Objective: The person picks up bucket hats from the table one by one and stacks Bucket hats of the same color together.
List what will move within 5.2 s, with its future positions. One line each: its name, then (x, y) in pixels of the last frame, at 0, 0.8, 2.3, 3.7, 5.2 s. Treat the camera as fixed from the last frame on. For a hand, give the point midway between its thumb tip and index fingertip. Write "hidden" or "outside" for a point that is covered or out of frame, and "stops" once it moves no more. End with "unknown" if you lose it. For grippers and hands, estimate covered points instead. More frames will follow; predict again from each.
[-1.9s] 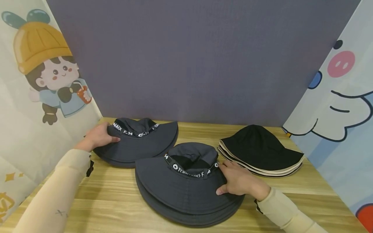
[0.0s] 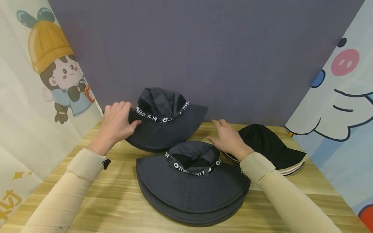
dark gray bucket hat with lettered band: (163, 122) (174, 116) (187, 122) (193, 165) (195, 173)
left hand: (137, 115) (146, 113) (151, 107) (163, 147) (168, 159)
right hand: (212, 129) (216, 109) (230, 112) (229, 157) (229, 170)

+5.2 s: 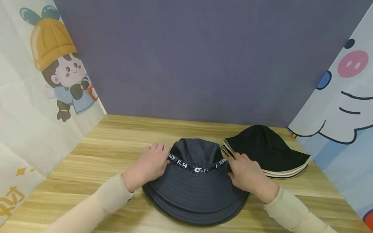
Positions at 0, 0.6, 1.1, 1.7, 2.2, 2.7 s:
dark gray bucket hat with lettered band: (196, 173) (197, 174) (190, 171) (181, 164) (174, 158) (169, 154)
stack of dark gray bucket hats: (196, 197) (197, 197) (190, 193) (182, 184) (174, 177) (170, 171)
left hand: (170, 158) (178, 175) (171, 172) (164, 165) (157, 159) (153, 155)
right hand: (231, 171) (225, 186) (217, 181) (207, 172) (198, 166) (193, 161)

